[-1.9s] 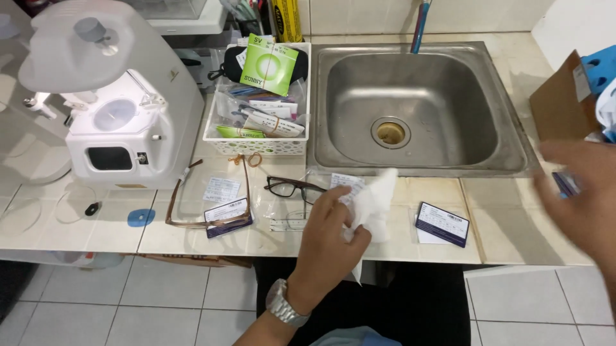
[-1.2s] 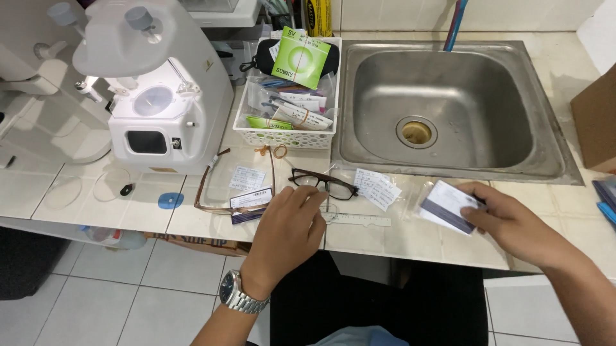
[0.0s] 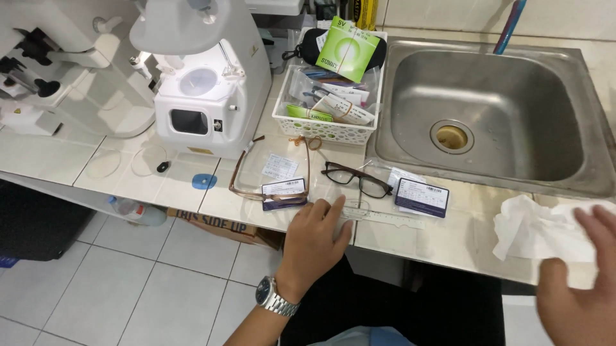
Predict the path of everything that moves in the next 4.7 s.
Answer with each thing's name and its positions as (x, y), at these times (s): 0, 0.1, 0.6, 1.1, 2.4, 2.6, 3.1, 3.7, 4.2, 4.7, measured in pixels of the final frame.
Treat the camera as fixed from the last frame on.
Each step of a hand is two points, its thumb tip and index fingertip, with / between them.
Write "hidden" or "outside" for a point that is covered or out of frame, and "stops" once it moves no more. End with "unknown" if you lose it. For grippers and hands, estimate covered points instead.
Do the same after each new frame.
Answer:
dark-framed eyeglasses: (357, 179) (357, 179) (355, 176) (321, 195) (317, 254) (332, 258) (334, 267) (335, 259) (350, 248) (365, 257)
left hand: (350, 219)/(344, 196) (354, 215)/(345, 192) (355, 215)/(347, 195) (337, 208)/(345, 200) (301, 251)/(330, 240) (304, 268)/(310, 260) (311, 273)/(305, 269) (316, 266)/(306, 268) (330, 264)/(317, 269) (334, 280)/(320, 283)

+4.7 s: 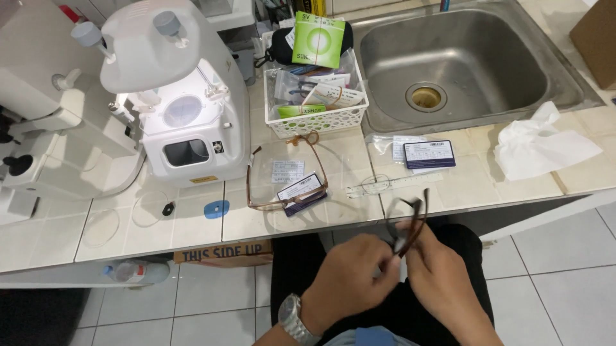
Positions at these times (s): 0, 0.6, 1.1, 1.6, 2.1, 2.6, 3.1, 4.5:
dark-framed eyeglasses: (405, 227) (404, 185) (388, 154) stops
small clear cut lens: (375, 184) (375, 184) (380, 189) (376, 207) (319, 231) hidden hidden hidden
left hand: (391, 255)/(379, 263) (414, 233)/(408, 232) (385, 197)/(371, 177) (382, 215)/(363, 200) (327, 238)/(310, 221) (368, 199)/(353, 192) (366, 180)/(358, 181) (128, 245)/(118, 228)
right hand: (414, 250)/(400, 229) (409, 206)/(408, 209) (389, 157)/(392, 147) (412, 177)/(403, 146) (398, 171)/(386, 162) (418, 193)/(410, 177) (434, 203)/(422, 191) (451, 209)/(440, 200)

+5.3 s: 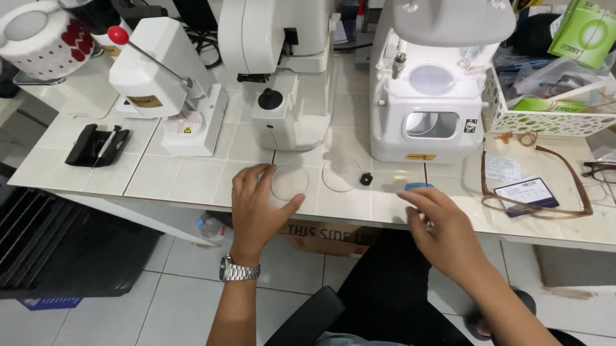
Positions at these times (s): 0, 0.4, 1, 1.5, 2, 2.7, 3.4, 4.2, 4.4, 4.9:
small black lens block: (366, 179) (367, 177) (472, 221) outside outside outside outside hidden hidden hidden
left hand: (303, 195)/(275, 168) (312, 198)/(316, 186) (460, 215)/(468, 229) outside/(614, 269) outside outside outside outside outside outside
right hand: (411, 211)/(398, 196) (370, 186)/(369, 181) (496, 230)/(488, 222) outside outside outside outside outside outside outside

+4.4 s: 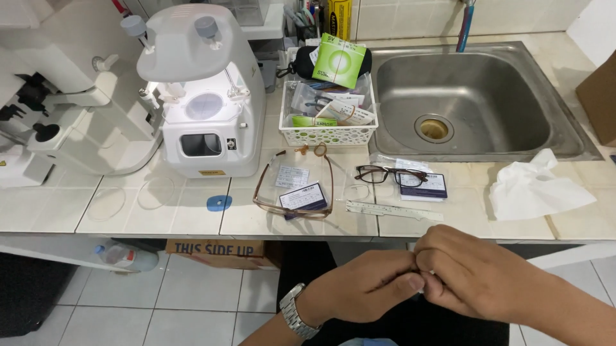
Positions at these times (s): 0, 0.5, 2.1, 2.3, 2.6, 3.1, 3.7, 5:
left hand: (416, 275)/(410, 288) (428, 279)/(426, 281) unknown
right hand: (420, 277)/(426, 275) (431, 274)/(444, 279) outside unknown

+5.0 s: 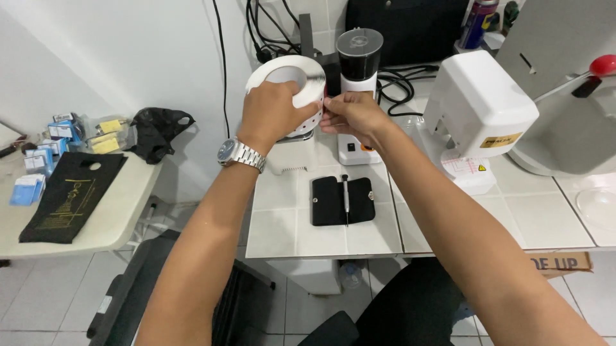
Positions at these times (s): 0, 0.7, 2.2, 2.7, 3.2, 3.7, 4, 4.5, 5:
white roll of red adhesive pads: (287, 94) (286, 96) hidden (345, 91) stops
small adhesive pad: (324, 104) hidden outside outside outside outside outside outside outside
left hand: (317, 103)/(297, 97) (315, 106)/(293, 98) outside outside outside outside outside outside outside
right hand: (323, 100)/(325, 108) (350, 124)/(350, 134) outside outside outside outside outside outside outside

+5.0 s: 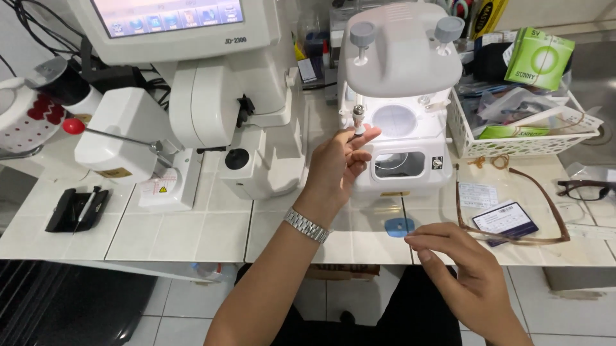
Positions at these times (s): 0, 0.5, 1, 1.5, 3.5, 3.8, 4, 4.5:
small black lens block: (359, 130) (342, 124) (340, 124) (339, 123) hidden hidden hidden hidden
blue oval pad: (399, 227) (399, 227) (399, 227) (399, 227) (399, 227) (399, 227) (399, 227) (388, 221)
small adhesive pad: (360, 130) (351, 126) (341, 123) (342, 123) hidden hidden hidden hidden
left hand: (354, 131)/(364, 128) (344, 103)/(353, 124) (347, 137)/(343, 131) (340, 134)/(343, 131) (400, 197)/(409, 193) (350, 209)/(357, 200) (306, 229)/(312, 214) (311, 239)/(279, 206)
right hand: (423, 252)/(406, 243) (440, 269)/(423, 261) (492, 249)/(469, 243) (478, 261)/(454, 254) unknown

